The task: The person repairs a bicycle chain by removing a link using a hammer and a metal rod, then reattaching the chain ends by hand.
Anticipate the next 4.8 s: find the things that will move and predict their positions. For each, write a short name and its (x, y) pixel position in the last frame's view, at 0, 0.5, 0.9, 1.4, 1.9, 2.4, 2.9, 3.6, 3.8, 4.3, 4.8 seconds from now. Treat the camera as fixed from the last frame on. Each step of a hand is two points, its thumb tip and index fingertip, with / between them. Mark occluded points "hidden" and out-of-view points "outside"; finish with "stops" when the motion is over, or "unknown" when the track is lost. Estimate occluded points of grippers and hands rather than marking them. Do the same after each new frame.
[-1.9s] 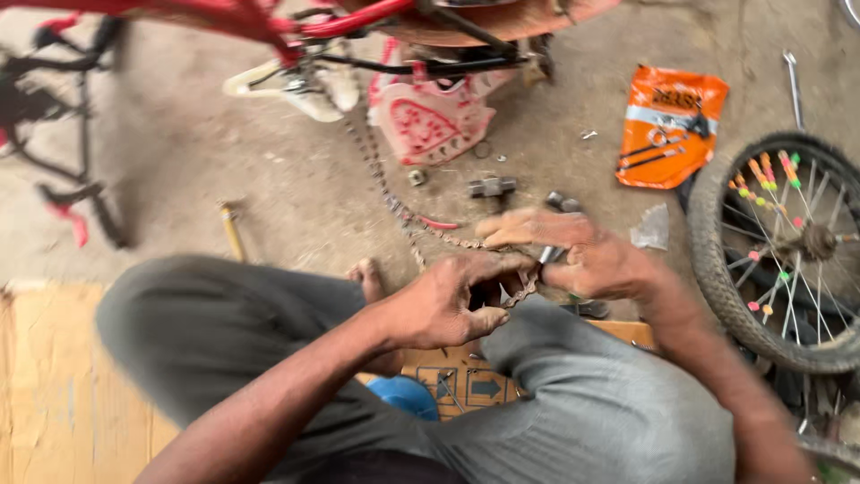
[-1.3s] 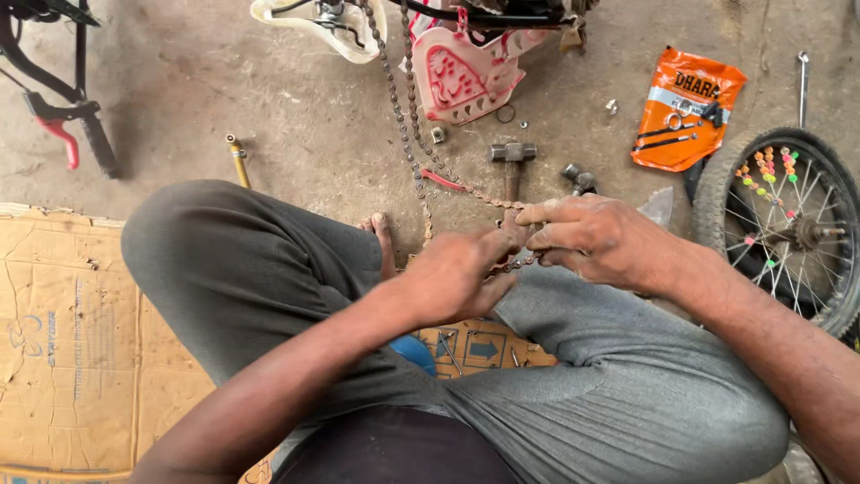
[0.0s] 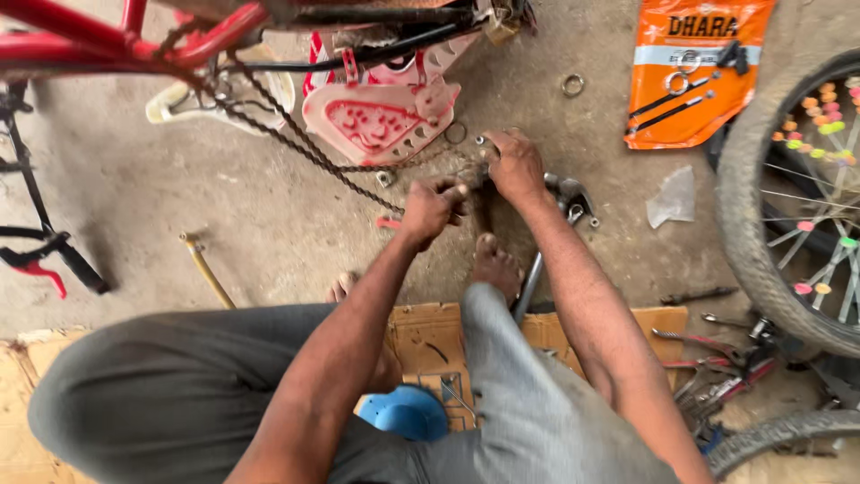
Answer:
rusty bicycle chain: (370, 181) (371, 178) (370, 173) (374, 171) (375, 173) (370, 169) (378, 169) (355, 177) (354, 182) stops
small metal nut: (480, 140) (484, 144) (487, 148) (475, 159) (475, 159) (475, 159) (475, 159) hidden hidden hidden hidden
left hand: (464, 188)/(466, 190) (458, 190)/(462, 186) (444, 190)/(447, 187) (445, 190)/(449, 187) (451, 193)/(454, 189) (451, 180)/(450, 179) (449, 195)/(454, 191) (456, 156)/(444, 153) (455, 164)/(448, 163) (451, 159)/(444, 164) (450, 166)/(445, 168)
right hand: (489, 148)/(487, 130) (479, 145)/(476, 132) (494, 148)/(490, 138) (492, 153)/(490, 149) (487, 153)/(489, 152) (474, 172)/(472, 159) (459, 198)/(456, 196) (464, 194)/(470, 183) (474, 190)/(480, 184) (474, 191)/(479, 191) (492, 210)/(497, 203)

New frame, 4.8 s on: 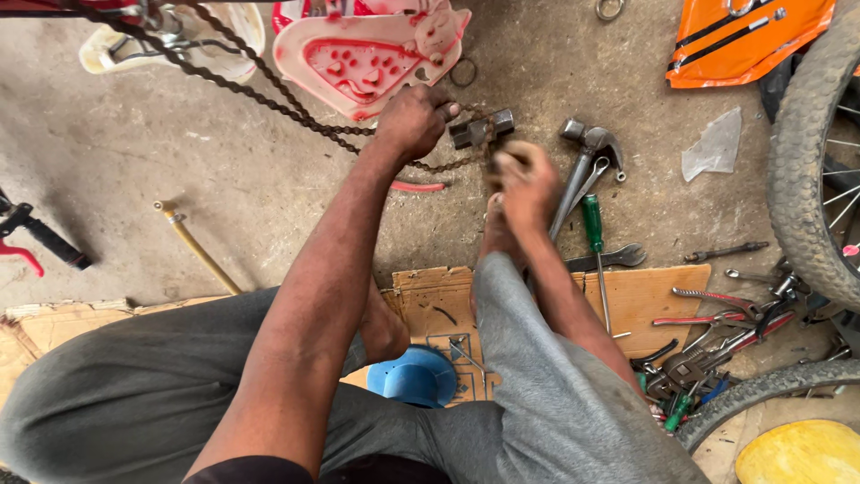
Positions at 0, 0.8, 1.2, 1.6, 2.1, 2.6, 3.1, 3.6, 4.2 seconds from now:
rusty bicycle chain: (343, 136) (345, 128) (342, 125) (345, 123) (347, 122) (345, 117) (342, 114) (341, 112) (347, 135)
steel claw hammer: (580, 171) (534, 174) (533, 167) (533, 159) (542, 166) (545, 171) (556, 172) (543, 160) (575, 139)
left hand: (456, 108)/(449, 109) (462, 107)/(462, 103) (463, 104)/(458, 104) (463, 104)/(460, 103) (465, 105)/(458, 107) (466, 103)/(458, 104) (465, 97)/(460, 98) (463, 97)/(461, 97) (476, 120)/(470, 131)
right hand: (505, 160)/(511, 151) (530, 221)/(552, 183) (522, 213)/(537, 178) (526, 211)/(540, 175) (531, 212)/(548, 182) (528, 213)/(550, 185) (533, 211)/(555, 187) (535, 209)/(552, 177) (508, 165)/(519, 138)

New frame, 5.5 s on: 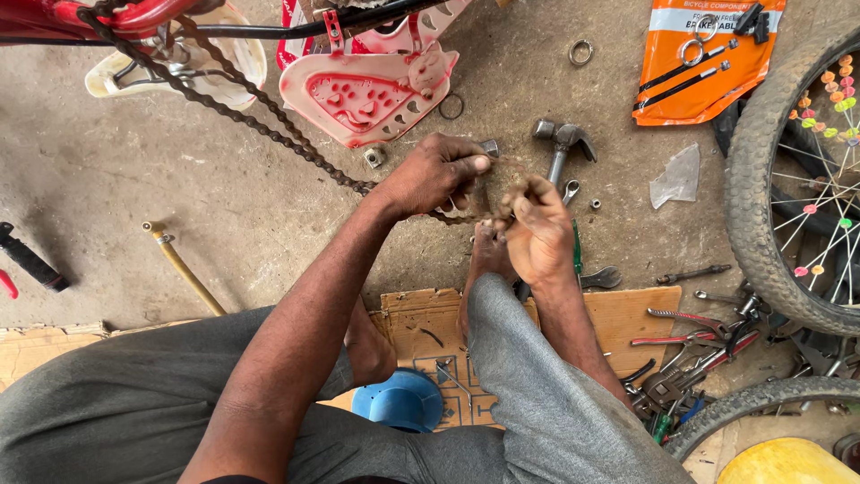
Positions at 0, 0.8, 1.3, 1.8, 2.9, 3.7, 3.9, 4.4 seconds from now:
rusty bicycle chain: (356, 184) (346, 166) (343, 159) stops
steel claw hammer: (558, 164) (558, 164) (557, 166) (537, 197) (504, 194) (521, 194) (503, 187) (513, 185)
left hand: (483, 160)/(478, 176) (453, 137)/(445, 147) (448, 138)/(445, 137) (454, 137)/(447, 139) (455, 141)/(443, 143) (449, 139)/(439, 152) stops
right hand: (519, 201)/(520, 182) (474, 169)/(477, 165) (542, 195)/(564, 169) (523, 236)/(541, 209) (509, 229)/(521, 199) (515, 230)/(535, 199) (508, 227)/(520, 196) (511, 223)/(529, 191)

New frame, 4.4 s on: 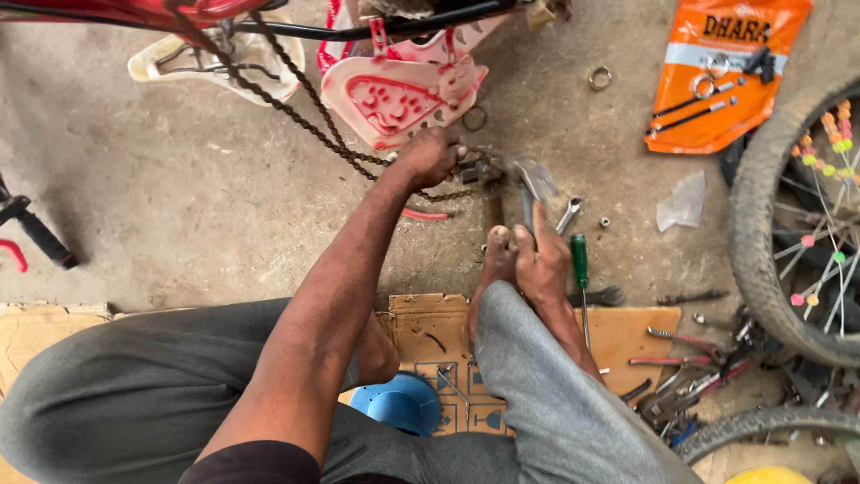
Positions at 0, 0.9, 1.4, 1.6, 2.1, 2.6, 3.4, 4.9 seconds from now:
rusty bicycle chain: (359, 159) (368, 162) (365, 155) (366, 158) (387, 151) (395, 235) (464, 102) (446, 84)
steel claw hammer: (533, 192) (550, 205) (551, 197) (522, 196) (574, 158) stops
left hand: (463, 150)/(454, 156) (468, 149)/(466, 155) (466, 140)/(464, 148) (470, 143)/(462, 152) (527, 124)/(524, 132) (508, 162)/(492, 150) (476, 254)/(497, 218) (486, 239)/(502, 205)
right hand: (522, 231)/(540, 202) (541, 236)/(558, 209) (537, 236)/(559, 208) (524, 233)/(535, 205) (510, 171)/(519, 132) (478, 235)/(478, 227) (599, 175)/(588, 147) (559, 161)/(572, 150)

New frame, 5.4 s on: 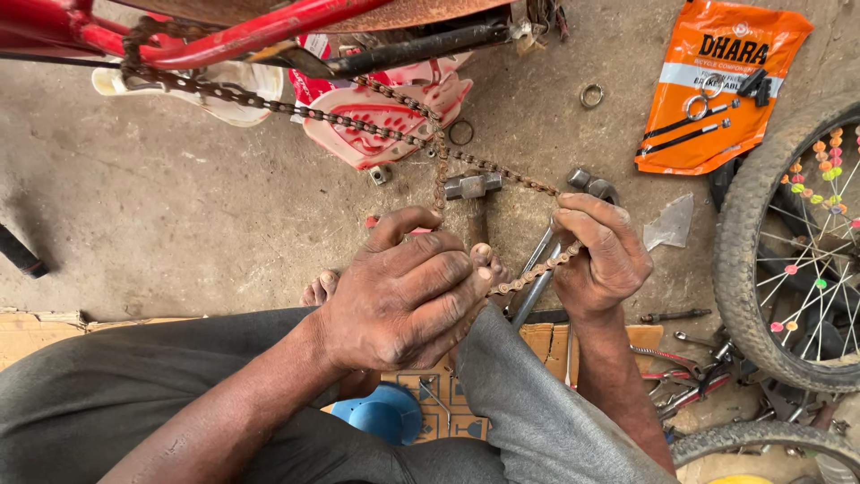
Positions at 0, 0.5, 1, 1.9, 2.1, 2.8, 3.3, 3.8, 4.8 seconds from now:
rusty bicycle chain: (441, 151) (440, 156) (350, 192) (338, 178) (341, 175) (329, 180) (329, 180) (328, 172) (347, 175)
small metal nut: hidden hidden hidden hidden hidden (438, 142) (458, 159) (480, 178) (480, 178)
left hand: (474, 304)/(495, 275) (475, 314)/(496, 278) (475, 174)/(466, 168) (449, 157)/(439, 156) (436, 156)/(436, 157) (437, 171)/(421, 167) (436, 167)/(425, 166) (434, 165)/(423, 159) (462, 157)/(451, 161)
right hand: (548, 222)/(560, 216) (543, 226)/(556, 219) (507, 218)/(501, 203) (482, 187)/(485, 191) (492, 183)/(501, 187) (445, 145)/(436, 135) (475, 151)/(474, 133) (472, 197)/(480, 192) (487, 200)/(493, 197)

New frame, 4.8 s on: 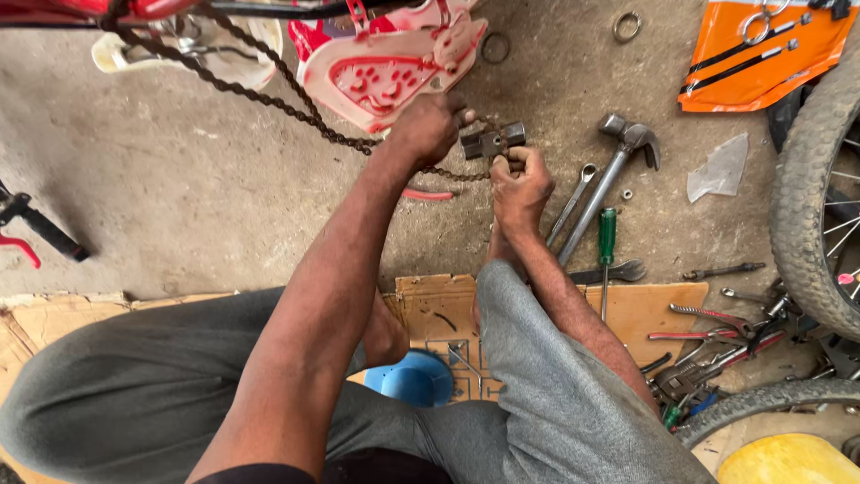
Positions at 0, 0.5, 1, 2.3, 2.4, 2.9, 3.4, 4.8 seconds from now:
rusty bicycle chain: (352, 142) (349, 142) (350, 139) (350, 126) (350, 126) (356, 130) (335, 160) (353, 187)
steel claw hammer: (611, 169) (611, 169) (611, 169) (577, 186) (564, 182) (589, 172) (576, 185) (591, 174)
left hand: (473, 113)/(462, 119) (474, 113)/(461, 120) (474, 112)/(465, 118) (478, 106)/(470, 111) (478, 107)/(471, 106) (474, 110)/(467, 113) (471, 123)/(457, 144) (481, 171)/(487, 177)
right hand: (503, 159)/(509, 155) (503, 161)/(509, 158) (501, 160)/(508, 158) (553, 236)/(575, 218) (545, 233)/(572, 203) (559, 209)/(589, 178) (572, 200)/(596, 173) (540, 224)/(544, 197)

